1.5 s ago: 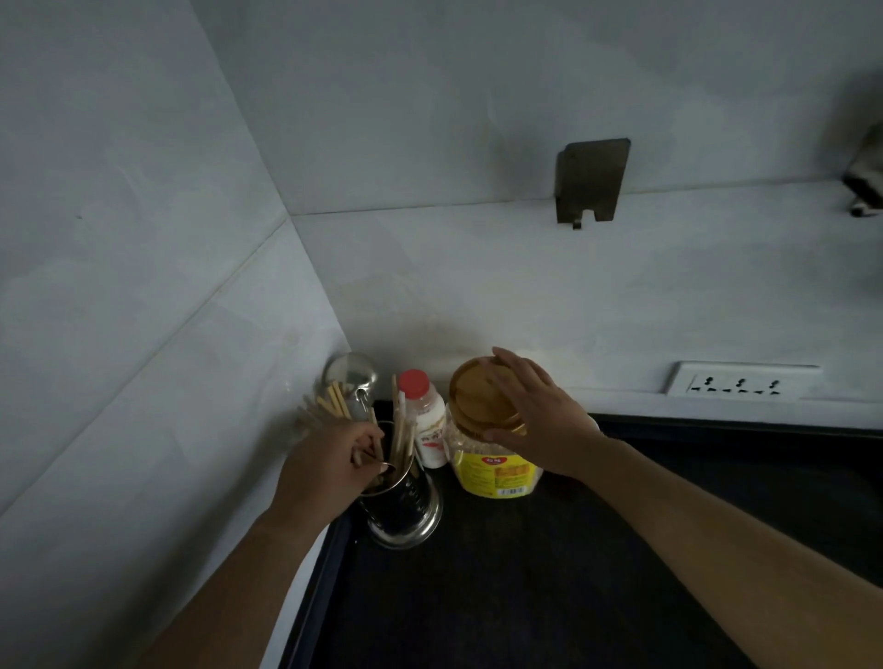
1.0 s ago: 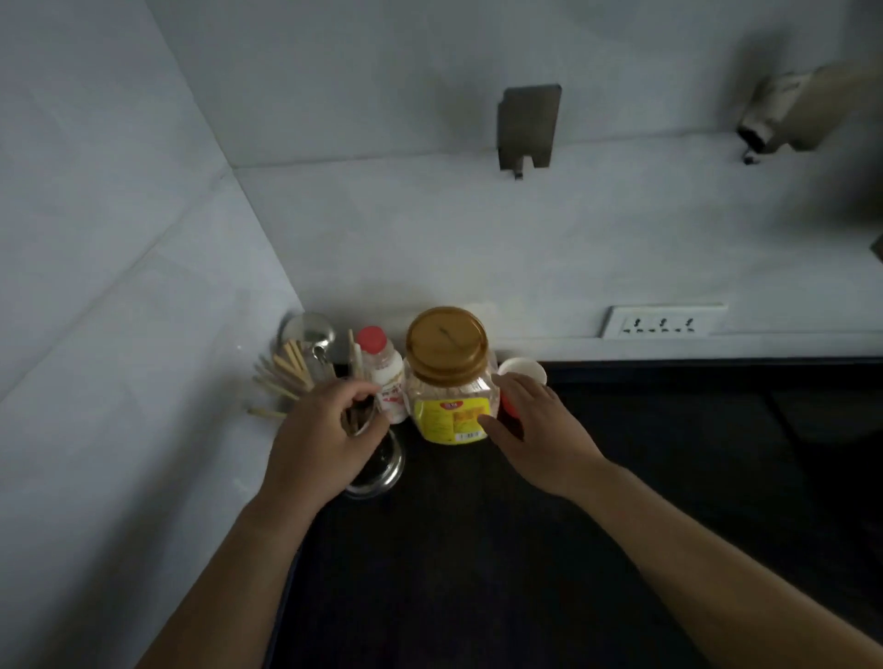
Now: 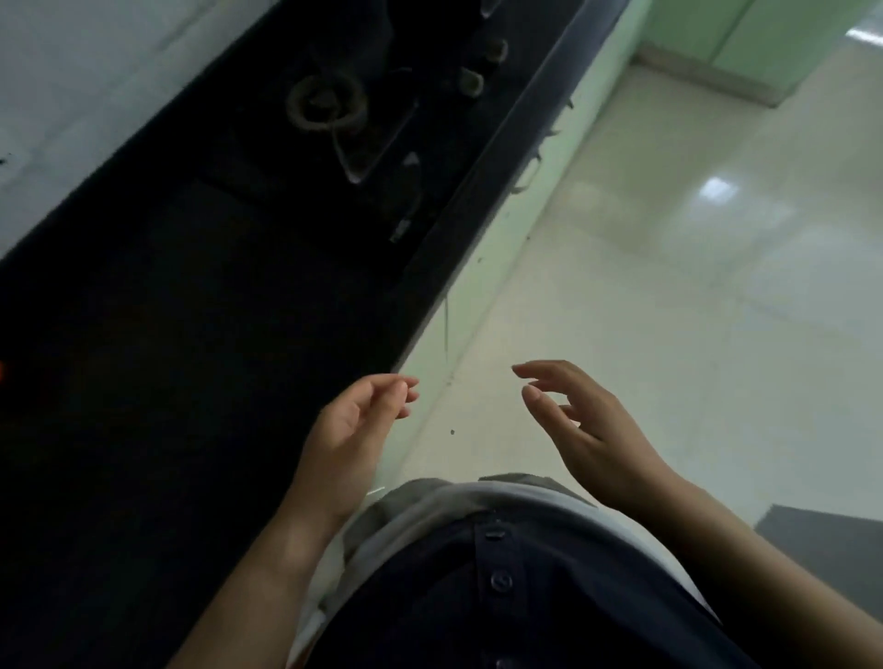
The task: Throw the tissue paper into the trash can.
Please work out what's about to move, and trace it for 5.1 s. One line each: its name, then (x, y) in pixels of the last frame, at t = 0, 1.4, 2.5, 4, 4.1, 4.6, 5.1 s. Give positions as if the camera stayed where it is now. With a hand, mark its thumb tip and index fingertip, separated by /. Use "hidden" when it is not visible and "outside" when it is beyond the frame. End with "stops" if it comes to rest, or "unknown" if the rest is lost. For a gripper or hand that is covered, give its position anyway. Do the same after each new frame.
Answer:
left hand: (401, 381)/(422, 382) outside outside outside stops
right hand: (535, 387)/(507, 369) outside outside outside outside outside outside

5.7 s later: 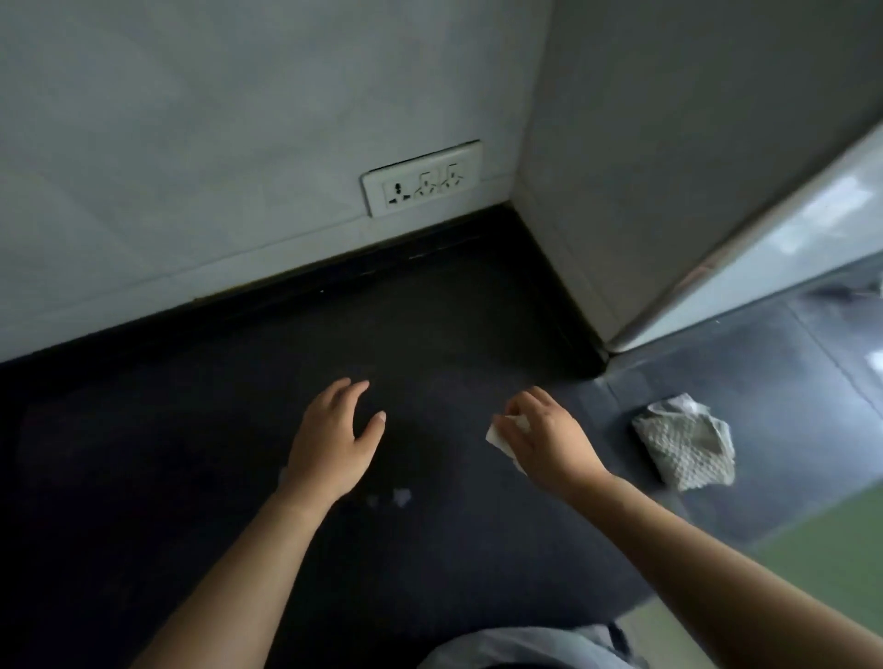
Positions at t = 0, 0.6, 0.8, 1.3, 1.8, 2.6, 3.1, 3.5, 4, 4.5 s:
crumpled white tissue: (505, 439) outside outside hidden hidden hidden outside outside outside outside
left hand: (381, 410)/(366, 378) outside outside unknown
right hand: (496, 416)/(507, 425) outside outside unknown

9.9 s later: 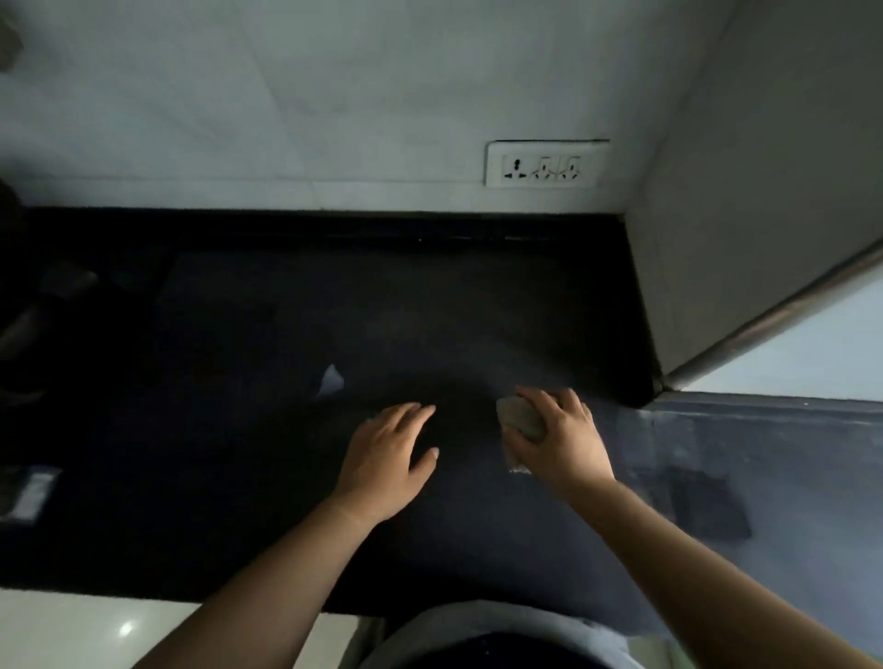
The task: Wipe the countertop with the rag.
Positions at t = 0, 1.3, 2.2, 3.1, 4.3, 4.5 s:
grey textured rag: (521, 425) (391, 389) (365, 430) (359, 354) (370, 405) (316, 454)
left hand: (436, 446)/(432, 402) (278, 438)/(284, 387) (274, 437)/(280, 386) (274, 437)/(279, 385) (267, 457)/(270, 404) (267, 459)/(271, 407)
right hand: (508, 429)/(516, 388) (365, 385)/(396, 360) (344, 426)/(370, 392) (345, 345)/(370, 324) (352, 401)/(377, 376) (291, 461)/(318, 417)

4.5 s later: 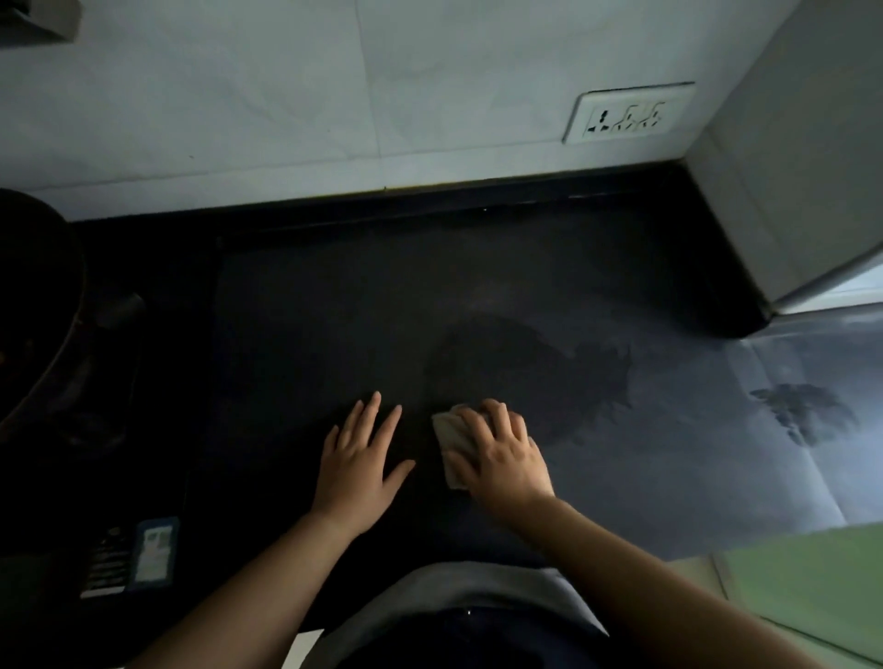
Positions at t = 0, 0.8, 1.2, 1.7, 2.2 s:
grey textured rag: (457, 441) (549, 414) (574, 441) (688, 445) outside
left hand: (410, 457)/(396, 404) (419, 451)/(400, 400) (487, 459)/(464, 408) (660, 493)/(626, 439) (781, 452)/(754, 401)
right hand: (449, 452)/(458, 403) (545, 412)/(560, 383) (568, 449)/(569, 409) (685, 445)/(678, 407) outside

